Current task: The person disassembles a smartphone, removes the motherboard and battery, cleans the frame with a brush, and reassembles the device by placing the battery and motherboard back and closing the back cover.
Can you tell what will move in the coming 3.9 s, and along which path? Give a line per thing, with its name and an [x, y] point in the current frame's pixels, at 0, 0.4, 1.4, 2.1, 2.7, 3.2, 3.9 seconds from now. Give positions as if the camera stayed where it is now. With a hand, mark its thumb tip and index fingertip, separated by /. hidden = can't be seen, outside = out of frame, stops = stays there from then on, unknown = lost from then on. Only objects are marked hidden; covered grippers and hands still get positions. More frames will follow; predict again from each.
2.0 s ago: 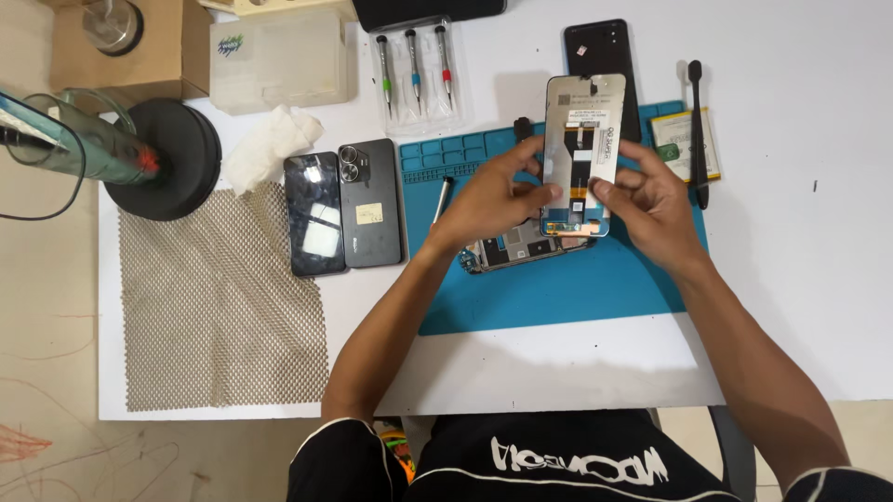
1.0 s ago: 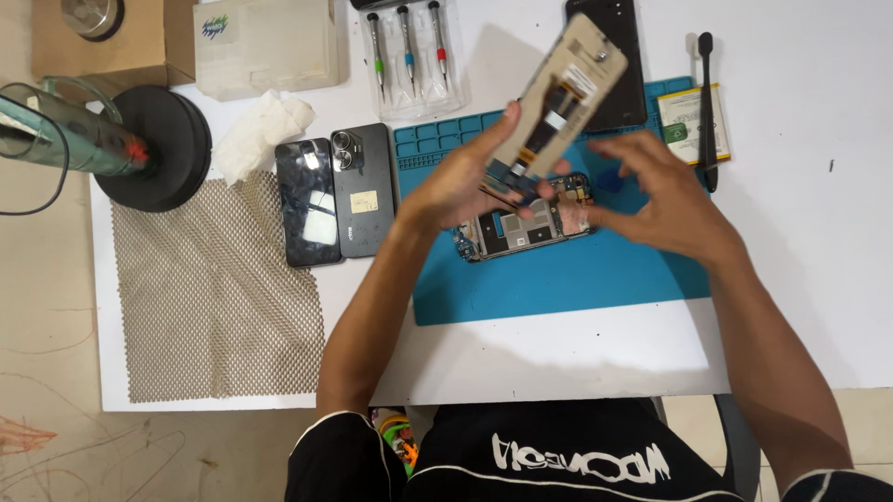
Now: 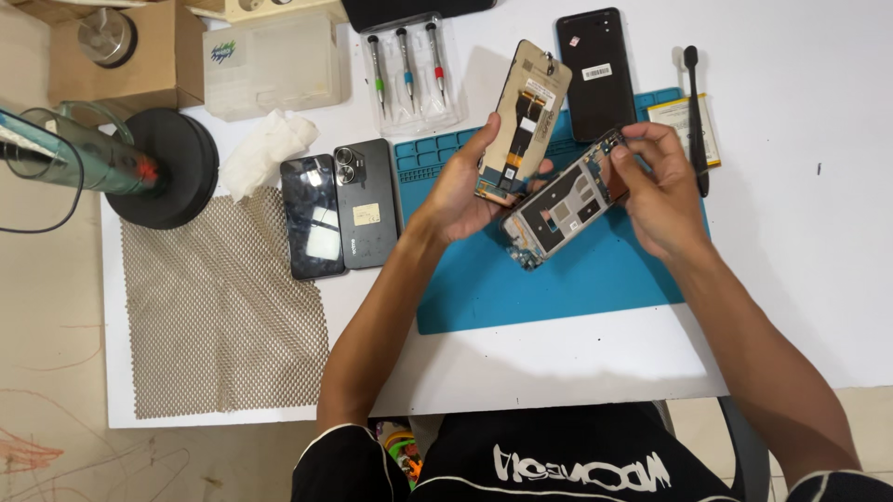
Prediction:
phone display panel: [523, 123] [547, 143] [564, 157] [595, 230] [614, 213] [612, 216] [623, 198]
phone frame with motherboard: [568, 199] [587, 214] [634, 215] [662, 199] [676, 199] [673, 199] [651, 197]
left hand: [489, 122]/[536, 137] [516, 136]/[568, 164] [543, 162]/[572, 148] [622, 251]/[605, 193] [619, 262]/[608, 203] [615, 261]/[606, 202] [621, 235]/[614, 191]
right hand: [620, 153]/[624, 136] [617, 154]/[612, 133] [637, 139]/[635, 147] [729, 127]/[665, 129] [747, 138]/[689, 138] [738, 140]/[685, 142] [687, 143]/[678, 137]

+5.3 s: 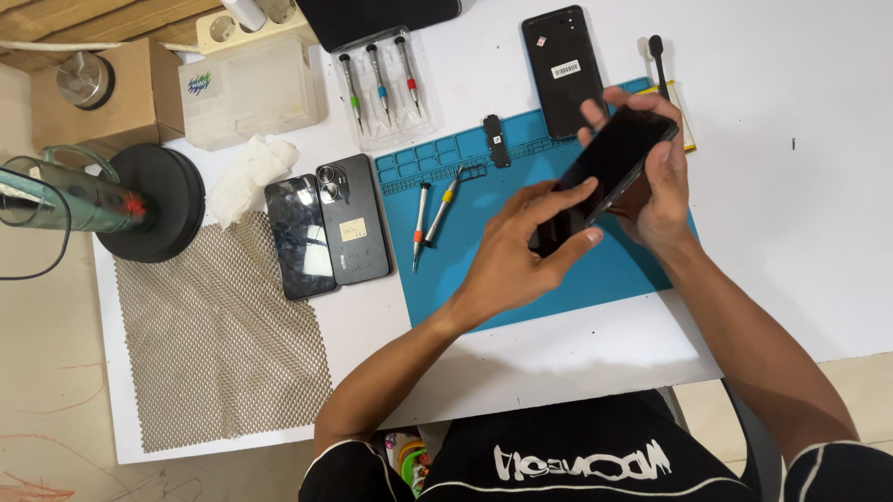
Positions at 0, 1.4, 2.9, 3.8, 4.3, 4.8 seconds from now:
phone frame with motherboard: [614, 192] [556, 180] [499, 203] [531, 203] stops
left hand: [594, 242]/[591, 184] [520, 178]/[544, 175] [446, 209]/[432, 191] [475, 249]/[449, 226] [481, 243]/[466, 204] [480, 244]/[467, 206]
right hand: [661, 145]/[634, 102] [604, 135]/[601, 134] [597, 205]/[604, 178] [555, 241]/[548, 170] [552, 238]/[546, 171] [531, 246]/[517, 200]

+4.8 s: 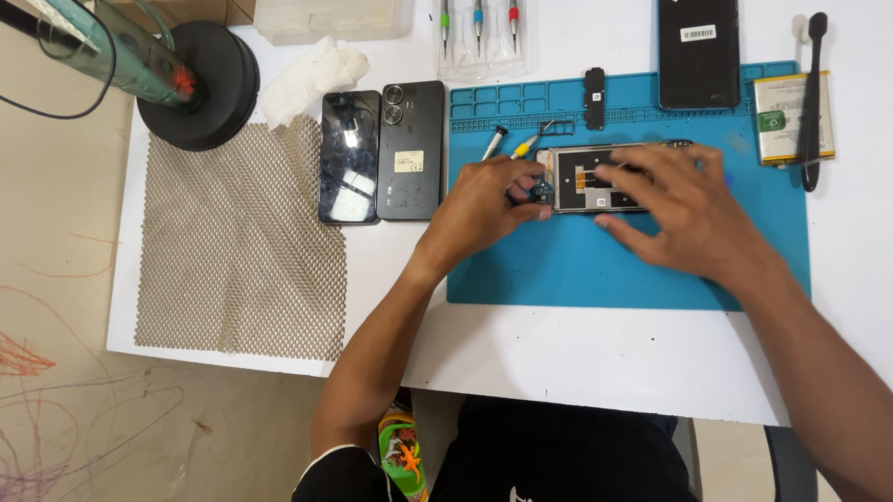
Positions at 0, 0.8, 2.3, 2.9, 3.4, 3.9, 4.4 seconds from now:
phone display panel: hidden hidden hidden [631, 200] [615, 181] [604, 170] [610, 170]
phone frame with motherboard: [614, 179] [610, 175] [627, 189] [638, 198] [658, 176] stops
left hand: [547, 214]/[543, 170] [533, 231]/[525, 224] [608, 206]/[602, 155] [631, 239]/[625, 143] [612, 217]/[607, 145] [602, 199]/[603, 142] [613, 209]/[597, 133]
right hand: [601, 231]/[602, 175] [617, 226]/[622, 151] [635, 172]/[669, 103] [642, 174]/[654, 126] [685, 152]/[687, 93] [682, 159]/[685, 94] [683, 164]/[698, 92]

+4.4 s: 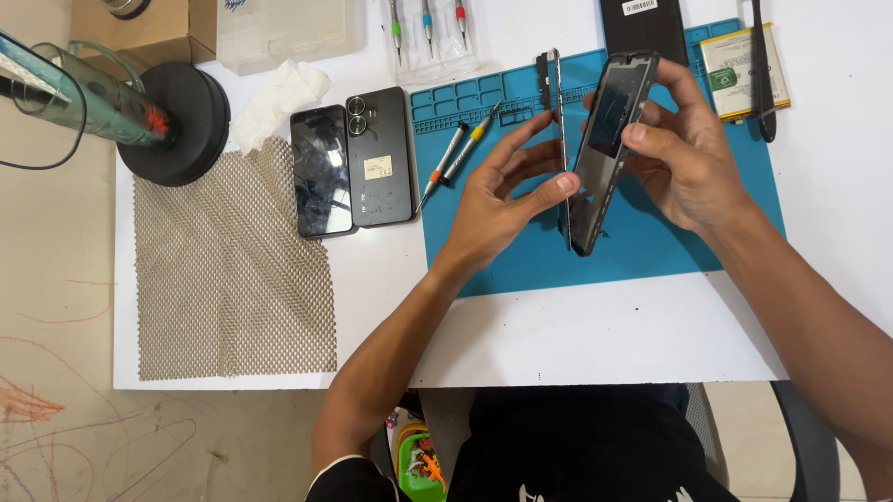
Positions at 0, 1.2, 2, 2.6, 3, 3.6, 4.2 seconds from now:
phone display panel: [562, 151] [569, 149] [570, 160] [563, 155] [578, 156] [593, 133] [597, 125]
phone frame with motherboard: [611, 153] [601, 150] [583, 159] [587, 158] [587, 158] [606, 143] [604, 136]
left hand: [568, 187]/[548, 118] [576, 209]/[558, 127] [556, 193]/[567, 147] [556, 177]/[570, 146] [566, 192]/[574, 143] [582, 200]/[579, 139] [592, 207]/[579, 139]
right hand: [630, 135]/[637, 63] [614, 155]/[636, 61] [581, 155]/[616, 74] [586, 139]/[618, 80] [594, 145]/[622, 71] [599, 165]/[639, 61] [625, 150]/[652, 59]

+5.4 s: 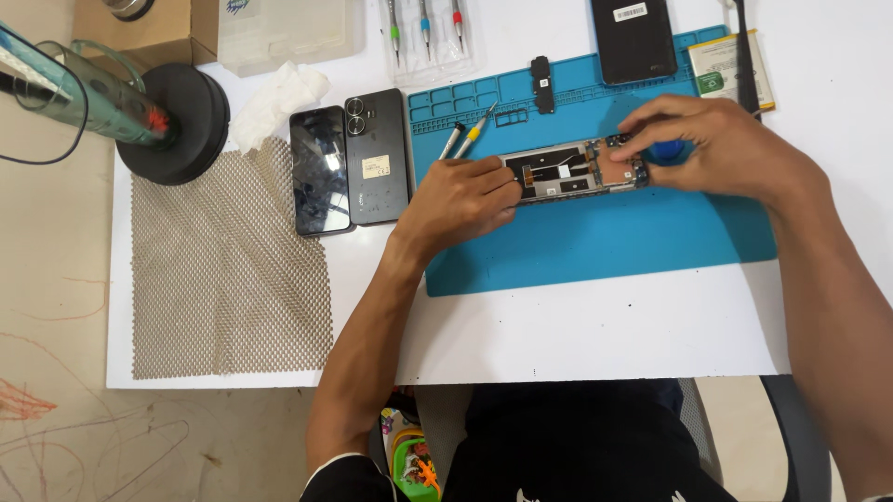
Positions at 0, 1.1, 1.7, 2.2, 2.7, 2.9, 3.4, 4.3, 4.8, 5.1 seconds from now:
phone frame with motherboard: [572, 169] [555, 174] stops
left hand: [508, 193]/[497, 202] [483, 197]/[479, 181] [488, 197]/[480, 174] [491, 193]/[483, 177] [493, 194]/[482, 175] [487, 187]/[483, 175] [482, 185]/[480, 173] [480, 203]/[483, 185] [474, 179]/[476, 170] [486, 179]/[478, 175]
right hand: [654, 179]/[617, 155] [533, 221]/[515, 197] [530, 224]/[511, 203] [531, 222]/[509, 202] [531, 222]/[506, 202] [529, 226]/[508, 202] [532, 217]/[509, 198] [529, 220]/[511, 201] [531, 219]/[507, 200] [529, 217]/[502, 198]

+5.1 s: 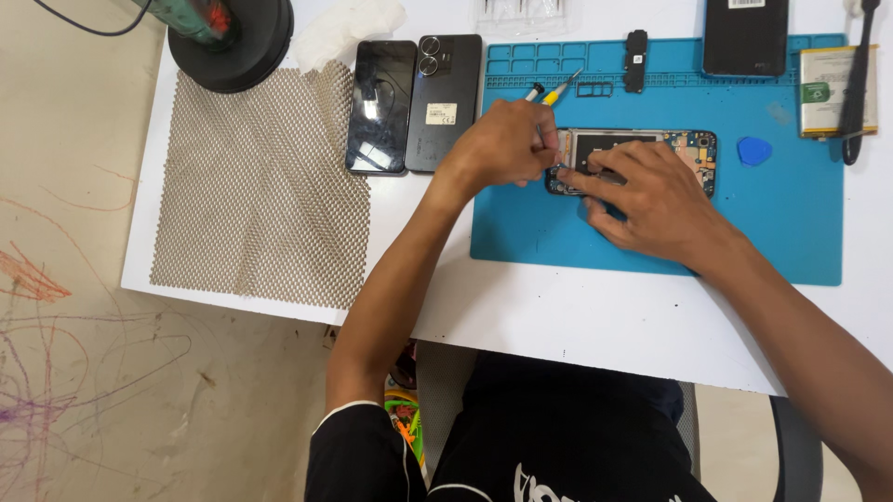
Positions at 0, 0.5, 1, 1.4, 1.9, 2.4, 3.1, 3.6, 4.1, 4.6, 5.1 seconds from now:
small black speaker cover: [635, 61] [633, 72] [634, 64] [561, 154] [562, 157] [567, 162] stops
yellow-grip screwdriver: [553, 96] [553, 96] [553, 96] [553, 96] [553, 96] [553, 96] [553, 96] [553, 96] [553, 96] [553, 96] [556, 119]
orange-grip screwdriver: [533, 93] [533, 93] [533, 93] [533, 93] [533, 93] [533, 93] [533, 93] [533, 93] [533, 93] [528, 104] [523, 109]
left hand: [555, 159]/[546, 153] [558, 169]/[552, 144] [557, 158]/[549, 140] [546, 153]/[539, 142] [551, 162]/[543, 135] [561, 170]/[550, 140] [566, 179]/[558, 141] [566, 187]/[556, 138] [558, 182]/[559, 142] [523, 151]/[514, 130] [512, 123]/[500, 111]
right hand: [590, 206]/[567, 181] [625, 99]/[648, 25] [641, 53]/[646, 9] [563, 144]/[561, 114] [560, 148]/[561, 124] [564, 152]/[569, 128] [567, 159]/[568, 135] [564, 177]/[566, 139] [560, 205]/[565, 142] stops

